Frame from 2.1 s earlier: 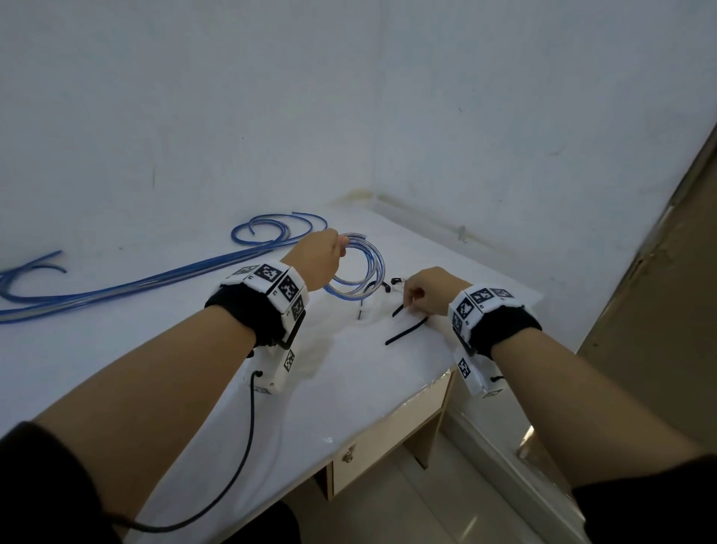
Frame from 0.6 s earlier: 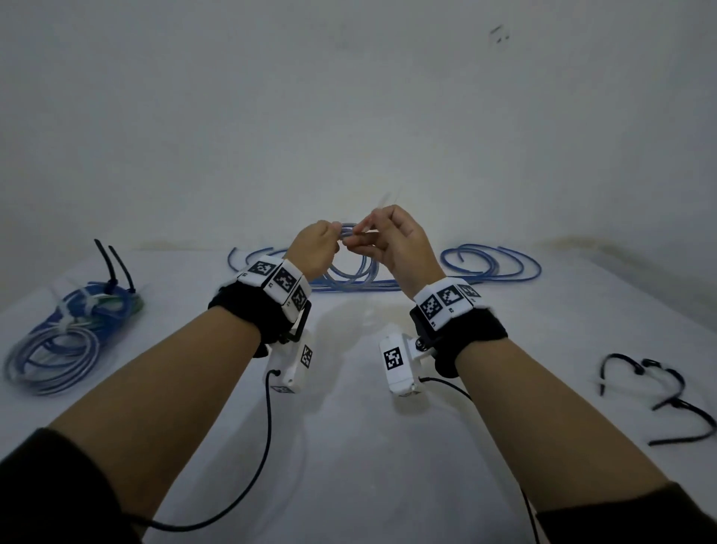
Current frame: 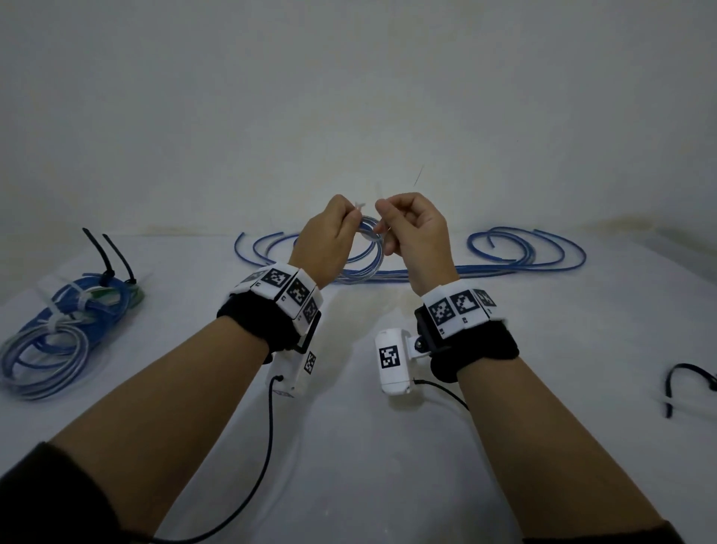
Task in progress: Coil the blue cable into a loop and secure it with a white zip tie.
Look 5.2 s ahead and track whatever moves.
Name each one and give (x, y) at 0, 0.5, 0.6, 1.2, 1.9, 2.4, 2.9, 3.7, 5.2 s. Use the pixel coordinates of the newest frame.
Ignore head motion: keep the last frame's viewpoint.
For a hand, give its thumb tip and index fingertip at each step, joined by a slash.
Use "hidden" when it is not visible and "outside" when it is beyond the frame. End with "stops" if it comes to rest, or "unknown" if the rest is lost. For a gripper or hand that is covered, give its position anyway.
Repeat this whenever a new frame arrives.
blue cable: (358, 251) (367, 256) (368, 257) (370, 261) (372, 262) (373, 262) (368, 284) (361, 302) (145, 247)
white zip tie: (374, 206) (376, 218) (377, 219) (381, 219) (385, 217) (386, 227) (392, 241) (382, 247) (180, 199)
left hand: (356, 208)/(353, 222) (367, 213)/(362, 226) (369, 212)/(364, 226) (372, 215)/(369, 219) (372, 219)/(372, 221) (374, 226)/(373, 229) (380, 232)/(383, 236) (376, 244)/(374, 262) (146, 219)/(158, 213)
right hand: (380, 204)/(385, 210) (386, 225)/(387, 235) (388, 227)/(388, 237) (389, 228)/(392, 240) (395, 213)/(394, 230) (391, 215)/(387, 220) (394, 223)/(395, 225) (378, 221)/(378, 237) (184, 236)/(187, 227)

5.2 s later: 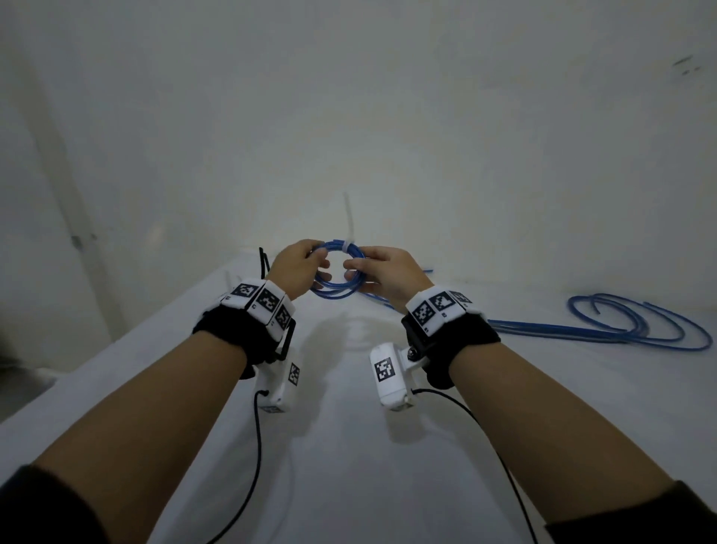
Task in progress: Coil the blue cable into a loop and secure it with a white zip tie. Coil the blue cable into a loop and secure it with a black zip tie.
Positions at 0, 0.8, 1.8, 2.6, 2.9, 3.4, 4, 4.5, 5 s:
blue cable: (337, 270) (317, 301) (310, 303) stops
white zip tie: (348, 236) (323, 286) hidden hidden hidden hidden hidden hidden hidden
blue cable: hidden hidden (448, 305) (499, 212) (494, 200) (459, 274) (481, 284) (482, 270) (470, 240)
left hand: (321, 247)/(324, 243) (318, 250)/(313, 256) (419, 294)/(420, 283) (422, 262)/(426, 276) (433, 250)/(451, 241) (451, 233)/(465, 222) (465, 268)/(472, 288) (468, 246)/(470, 271) (452, 235)/(463, 242)
right hand: (352, 265)/(349, 258) (328, 290)/(336, 291) (468, 316)/(475, 311) (548, 243)/(553, 246) (541, 269)/(537, 273) (497, 297)/(486, 291) (496, 283)/(486, 282) (511, 278)/(505, 277) (534, 277)/(519, 261)

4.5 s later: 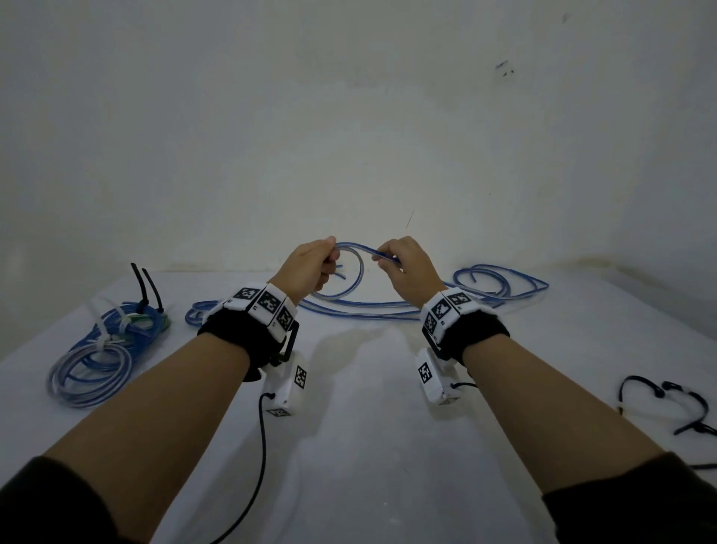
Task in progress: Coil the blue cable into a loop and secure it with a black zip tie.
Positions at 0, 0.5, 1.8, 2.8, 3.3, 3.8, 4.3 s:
blue cable: (350, 256) (336, 230) (311, 236) (336, 263) (321, 259) (305, 228) (282, 225)
left hand: (331, 236)/(332, 259) (313, 227)/(319, 233) (306, 205)/(312, 214) (327, 240)/(336, 272) (305, 226)/(306, 250) (277, 203)/(287, 221) (245, 197)/(262, 215)
right hand: (378, 260)/(374, 260) (399, 257)/(389, 244) (342, 274)/(340, 281) (352, 253)/(356, 253) (378, 251)/(381, 255) (378, 240)/(372, 248) (391, 235)/(393, 239)

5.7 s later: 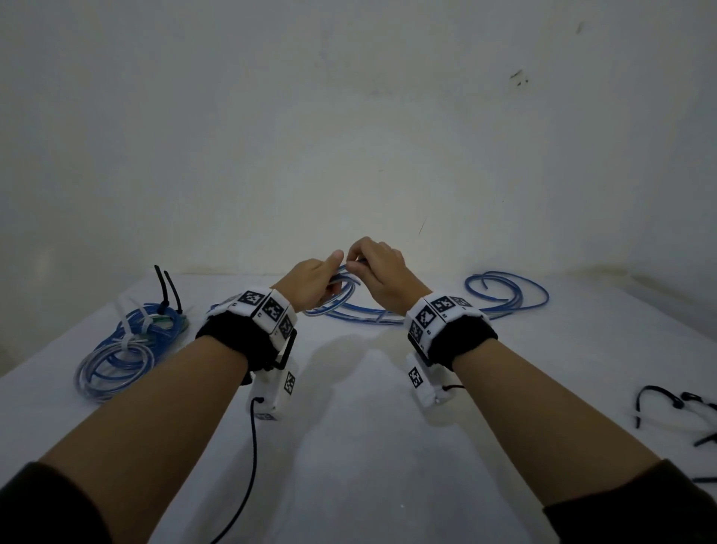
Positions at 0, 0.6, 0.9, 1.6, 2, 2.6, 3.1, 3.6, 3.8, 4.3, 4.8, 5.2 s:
blue cable: (337, 289) (331, 256) (330, 248) (324, 259) (339, 259) (352, 292) (389, 291) (477, 301) (532, 312) (656, 365) (662, 385) (594, 349)
black zip tie: (706, 480) (706, 480) (706, 480) (706, 480) (706, 480) (706, 480) (706, 480) (706, 480) (706, 480) (706, 480) outside outside
left hand: (341, 247)/(333, 292) (309, 222)/(322, 243) (301, 221)/(318, 236) (312, 225)/(322, 244) (319, 220)/(329, 255) (337, 221)/(349, 275) (383, 235)/(396, 278) (468, 265)/(468, 284) (522, 278)/(523, 299) (643, 320)/(649, 346) (650, 338)/(657, 363) (583, 307)/(589, 331)
right hand: (350, 262)/(350, 266) (394, 278)/(389, 268) (358, 295)/(349, 288) (330, 288)/(337, 300) (335, 280)/(343, 292) (350, 258)/(342, 249) (393, 258)/(399, 261) (488, 258)/(494, 264) (544, 273)/(554, 280) (696, 311)/(679, 330) outside (689, 369)/(700, 371)

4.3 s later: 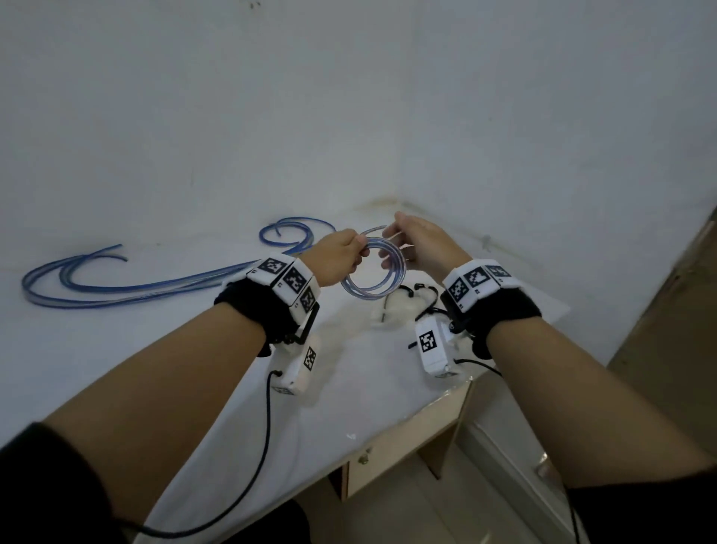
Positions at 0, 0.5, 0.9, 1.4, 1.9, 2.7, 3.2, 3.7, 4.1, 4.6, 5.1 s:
blue cable: (373, 268) (381, 282) (336, 267) (211, 249) (133, 263) (153, 266) (139, 257) (118, 261) (126, 265) (135, 263) (148, 271)
black zip tie: (412, 344) (431, 338) (395, 261) (182, 203) (86, 217) (119, 213) (111, 223) (81, 243) (79, 245) (87, 247) (90, 243)
left hand: (362, 233)/(365, 254) (372, 248)/(375, 266) (323, 232)/(328, 252) (181, 215)/(190, 232) (90, 221)/(103, 238) (136, 231)/(129, 233) (120, 224)/(115, 230) (97, 228)/(94, 232) (105, 232)/(102, 238) (117, 238)/(116, 241) (126, 241)/(129, 244)
right hand: (393, 217)/(385, 236) (439, 335)/(429, 329) (399, 265)/(402, 264) (235, 212)/(236, 212) (139, 232)/(142, 232) (158, 210)/(155, 220) (155, 218)/(156, 218) (138, 227)/(135, 231) (137, 236)/(137, 242) (138, 228)/(140, 232) (139, 224)/(148, 227)

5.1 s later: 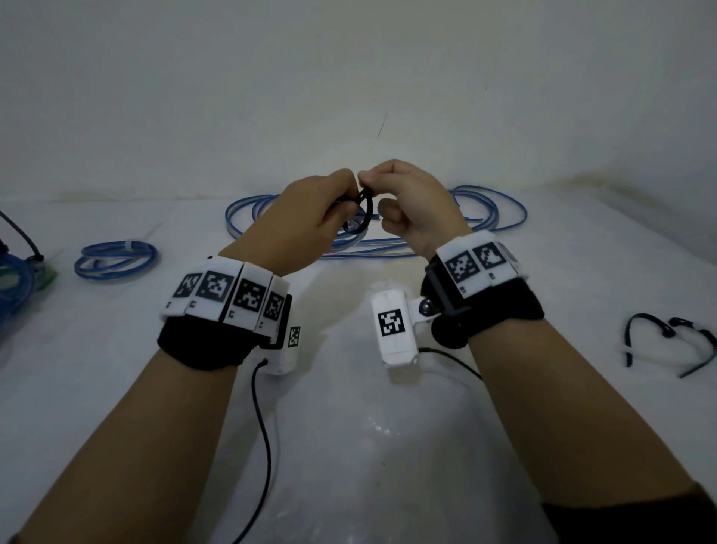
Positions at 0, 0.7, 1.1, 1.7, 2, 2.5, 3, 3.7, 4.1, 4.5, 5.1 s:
blue cable: (348, 233) (335, 238) (335, 239) (309, 193) (182, 185) (3, 216) outside (24, 262) stops
black zip tie: (365, 209) (356, 171) (355, 167) (314, 144) (214, 135) (132, 151) (84, 201) (75, 221) (69, 231) stops
blue cable: hidden hidden hidden hidden hidden hidden hidden hidden hidden (313, 226) (324, 123)
left hand: (350, 199)/(348, 202) (341, 189)/(344, 193) (345, 193)/(349, 194) (319, 162)/(323, 159) (217, 150)/(245, 148) (89, 176)/(105, 166) (31, 210)/(36, 234) (124, 145)/(130, 154) (255, 205)/(258, 206) (285, 229)/(287, 216) (261, 186)/(260, 192)
right hand: (361, 179)/(374, 185) (345, 169)/(355, 178) (344, 173)/(356, 178) (324, 112)/(337, 136) (250, 146)/(252, 158) (153, 178)/(152, 185) (97, 241)/(93, 237) (187, 219)/(208, 232) (333, 263)/(327, 249) (344, 230)/(338, 232) (392, 128)/(377, 128)

